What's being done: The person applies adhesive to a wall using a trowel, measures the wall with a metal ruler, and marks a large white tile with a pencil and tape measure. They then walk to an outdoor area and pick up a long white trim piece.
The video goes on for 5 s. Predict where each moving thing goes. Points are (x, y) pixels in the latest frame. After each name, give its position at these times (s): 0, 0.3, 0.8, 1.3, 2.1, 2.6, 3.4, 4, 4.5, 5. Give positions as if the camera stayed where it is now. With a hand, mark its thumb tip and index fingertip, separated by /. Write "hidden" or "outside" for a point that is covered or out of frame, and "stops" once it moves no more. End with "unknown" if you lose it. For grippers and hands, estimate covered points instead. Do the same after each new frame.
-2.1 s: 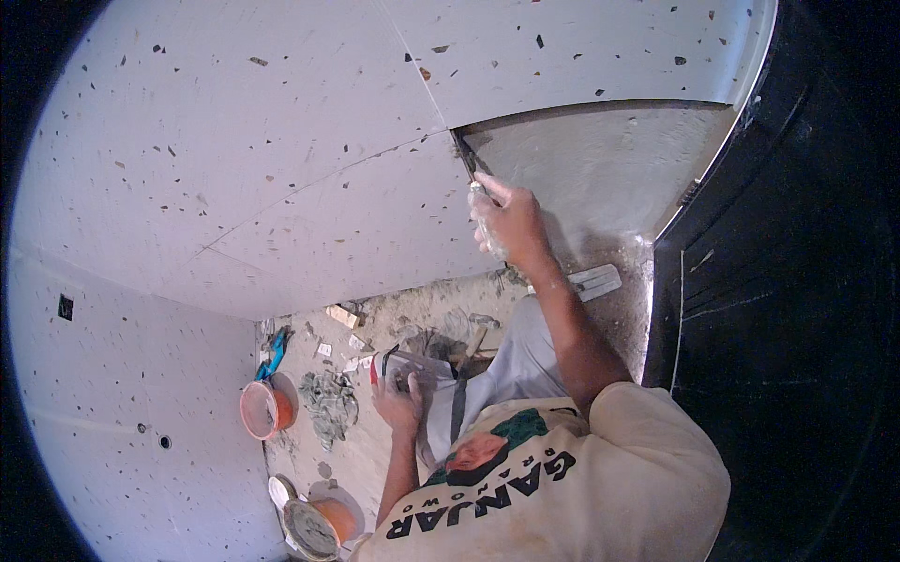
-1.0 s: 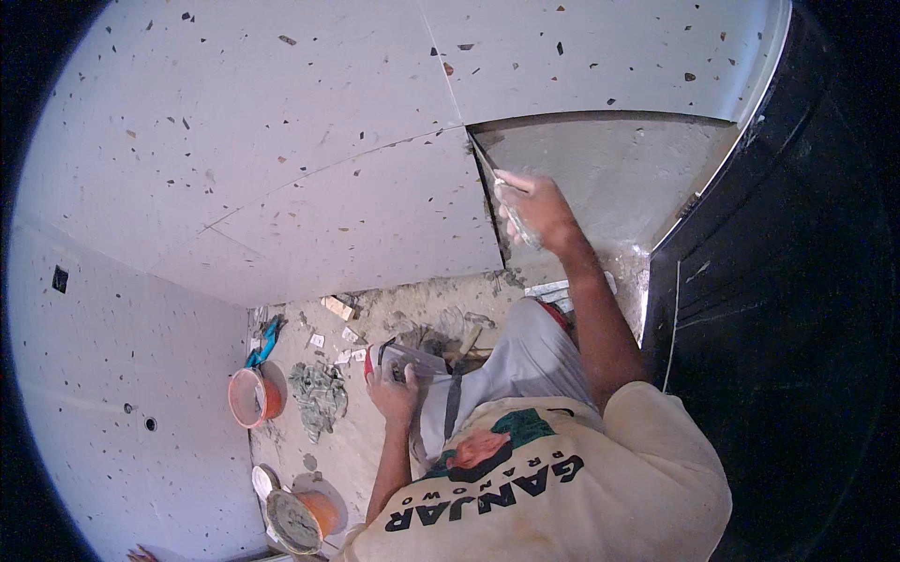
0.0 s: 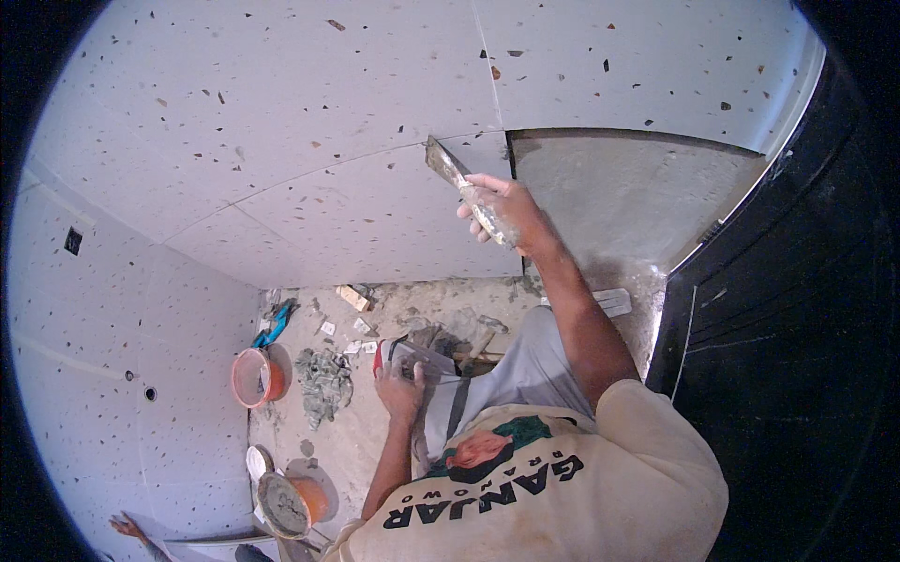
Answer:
metal putty knife: (463, 184) (471, 188) (509, 209) (538, 197) (527, 207) (525, 205) (507, 195) (529, 218) (519, 196) (532, 224)
right hand: (474, 194)/(466, 183) (478, 198)/(469, 185) (516, 218)/(508, 205) (543, 210)/(538, 191) (534, 225)/(536, 202) (526, 232)/(532, 205) (503, 209)/(508, 187) (528, 227)/(529, 206) (519, 199)/(516, 186) (531, 220)/(526, 210)

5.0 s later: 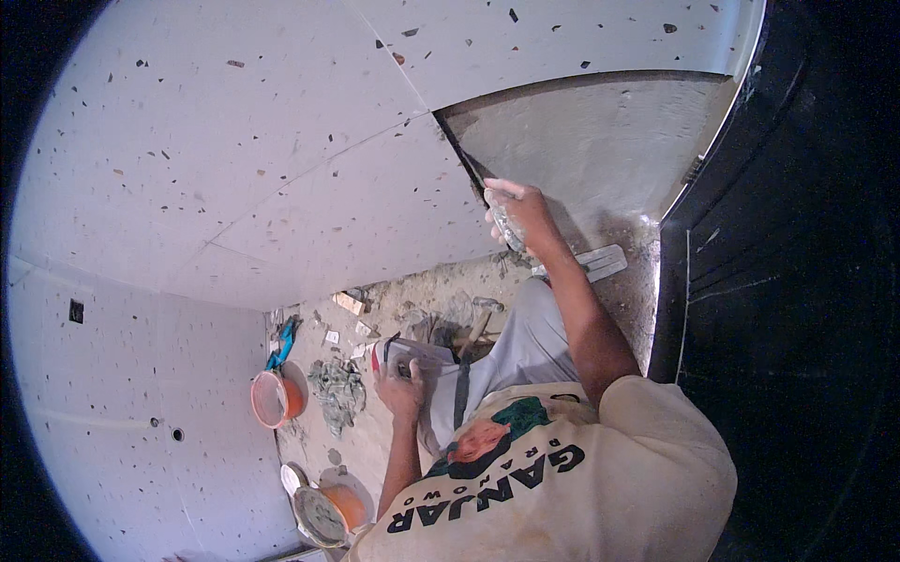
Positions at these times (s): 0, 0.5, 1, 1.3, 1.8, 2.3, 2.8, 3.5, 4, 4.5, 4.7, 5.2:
metal putty knife: (491, 198) (540, 245) (570, 290) (576, 277) (539, 267) (534, 266) (520, 269) (518, 270) (517, 270) (501, 279) (505, 275) (492, 274)
tape measure with black strap: (399, 365) (394, 367) (391, 375) (398, 372) (391, 391) (347, 435) (370, 437) (343, 406) stops
left hand: (414, 361)/(401, 359) (410, 365)/(400, 363) (411, 368)/(398, 365) (422, 367)/(398, 357) (425, 382)/(399, 371) (355, 417)/(360, 421) (371, 423)/(383, 433) (351, 394)/(348, 405) (352, 394)/(344, 404) (320, 395)/(320, 404) (324, 405)/(326, 412) (362, 460)/(366, 465)
right hand: (487, 193)/(483, 184) (541, 247)/(534, 240) (571, 290)/(572, 292) (580, 270)/(574, 275) (550, 266)/(548, 268) (540, 268)/(533, 273) (525, 275)/(521, 276) (505, 272)/(508, 270) (521, 266)/(521, 266) (508, 274)/(511, 275) (506, 274)/(511, 273) (499, 274)/(498, 272)

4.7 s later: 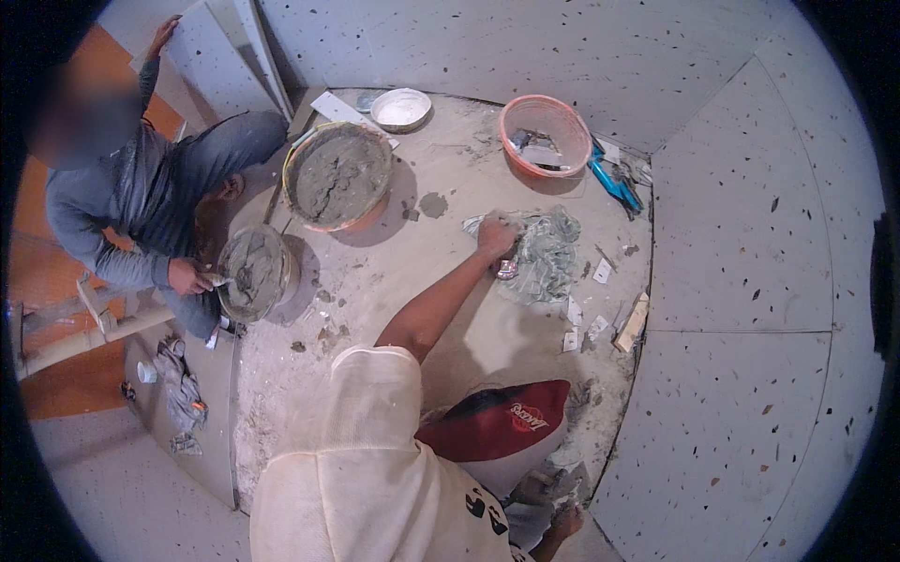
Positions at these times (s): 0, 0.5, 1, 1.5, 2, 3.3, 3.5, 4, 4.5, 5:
metal putty knife: (571, 497) (578, 477) (570, 491) (563, 497) (642, 500) hidden hidden hidden outside (587, 556)
left hand: (516, 225)/(503, 217) (420, 253)/(411, 252) (503, 277)/(497, 255) (510, 271)/(506, 254) (513, 300)/(511, 276) (662, 514)/(693, 495) (670, 535)/(710, 522) outside (614, 554)/(647, 561) (539, 422)/(572, 428)
right hand: (571, 502)/(569, 502) (574, 486)/(576, 483) (564, 493)/(568, 492) (556, 496)/(564, 495) (627, 514)/(640, 511) unknown

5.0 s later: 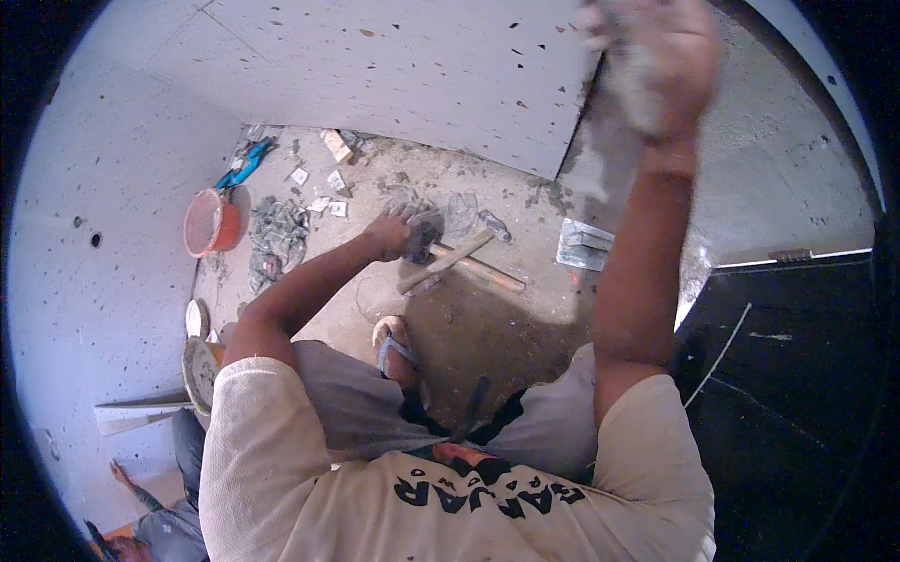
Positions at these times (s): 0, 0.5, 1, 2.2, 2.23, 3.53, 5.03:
metal putty knife: (594, 176) (532, 233) (543, 218) (476, 180) (471, 175) (535, 226) (535, 226)
tape measure with black strap: (273, 261) (273, 261) (273, 261) (378, 201) (388, 192) outside outside
left hand: (414, 245)/(431, 207) (421, 245)/(430, 220) (347, 272)/(337, 265) (366, 198)/(390, 186) (376, 189)/(403, 178) (432, 5)/(404, 14) outside
right hand: outside (529, 239)/(540, 221) (535, 236)/(540, 220) (454, 182)/(457, 178) (451, 177)/(452, 174) (815, 163)/(810, 165) (804, 176)/(799, 172)

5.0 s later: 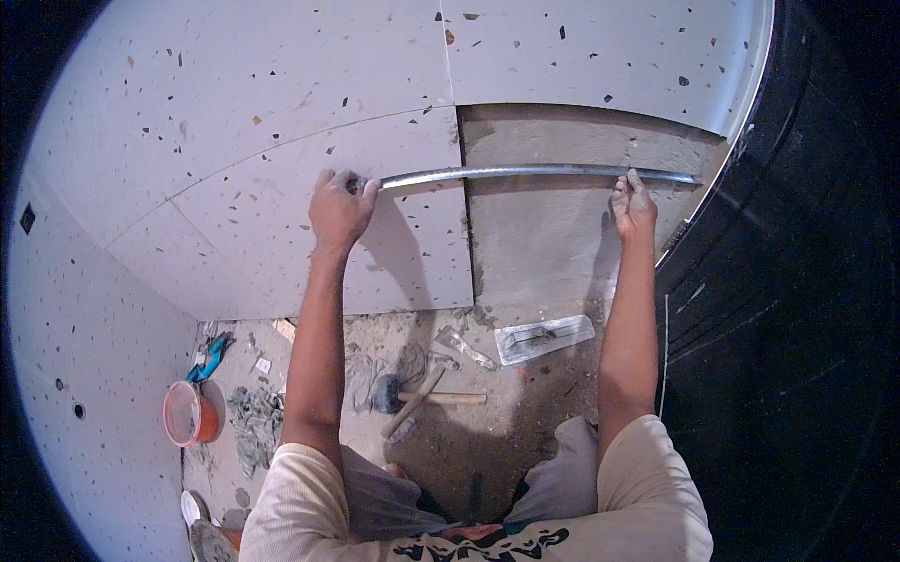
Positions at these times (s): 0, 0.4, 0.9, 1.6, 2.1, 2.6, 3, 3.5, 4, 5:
tape measure with black strap: (353, 185) (353, 185) (352, 188) (374, 260) (409, 289) (411, 298) stops
left hand: (374, 184)/(355, 188) (375, 183)/(355, 186) (373, 184)/(354, 187) (393, 263)/(378, 263) (424, 292)/(414, 291) stops
right hand: (630, 171)/(626, 172) (629, 172)/(627, 172) (628, 172)/(625, 173) (595, 246)/(592, 246) (590, 282)/(586, 285) stops

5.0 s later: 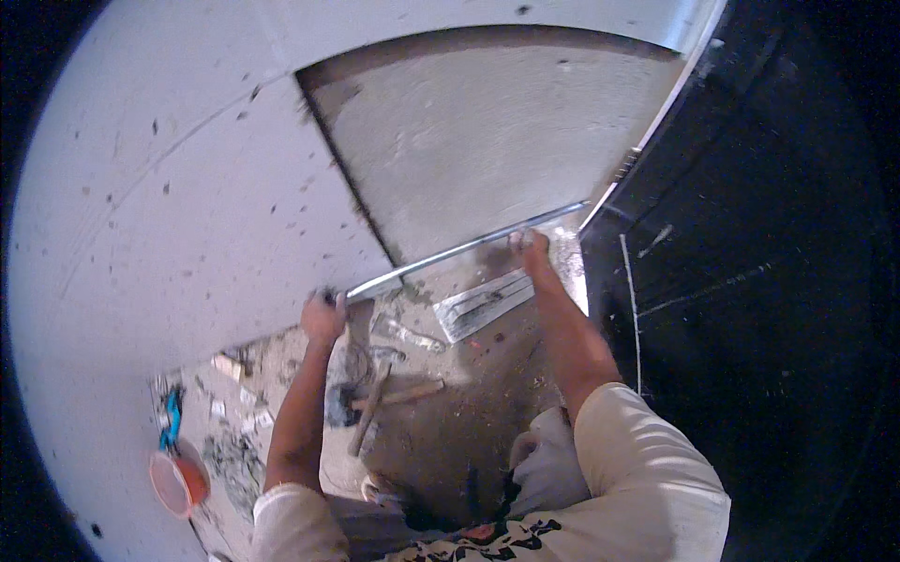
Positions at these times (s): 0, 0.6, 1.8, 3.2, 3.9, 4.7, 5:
tape measure with black strap: (329, 298) (263, 265) (213, 175) (185, 197) (195, 189) stops
left hand: (338, 298)/(326, 296) (273, 249)/(263, 254) unknown
right hand: (518, 228)/(516, 230) (549, 132)/(541, 136) (564, 60)/(558, 61) (555, 61)/(547, 63) (564, 66)/(555, 64) stops

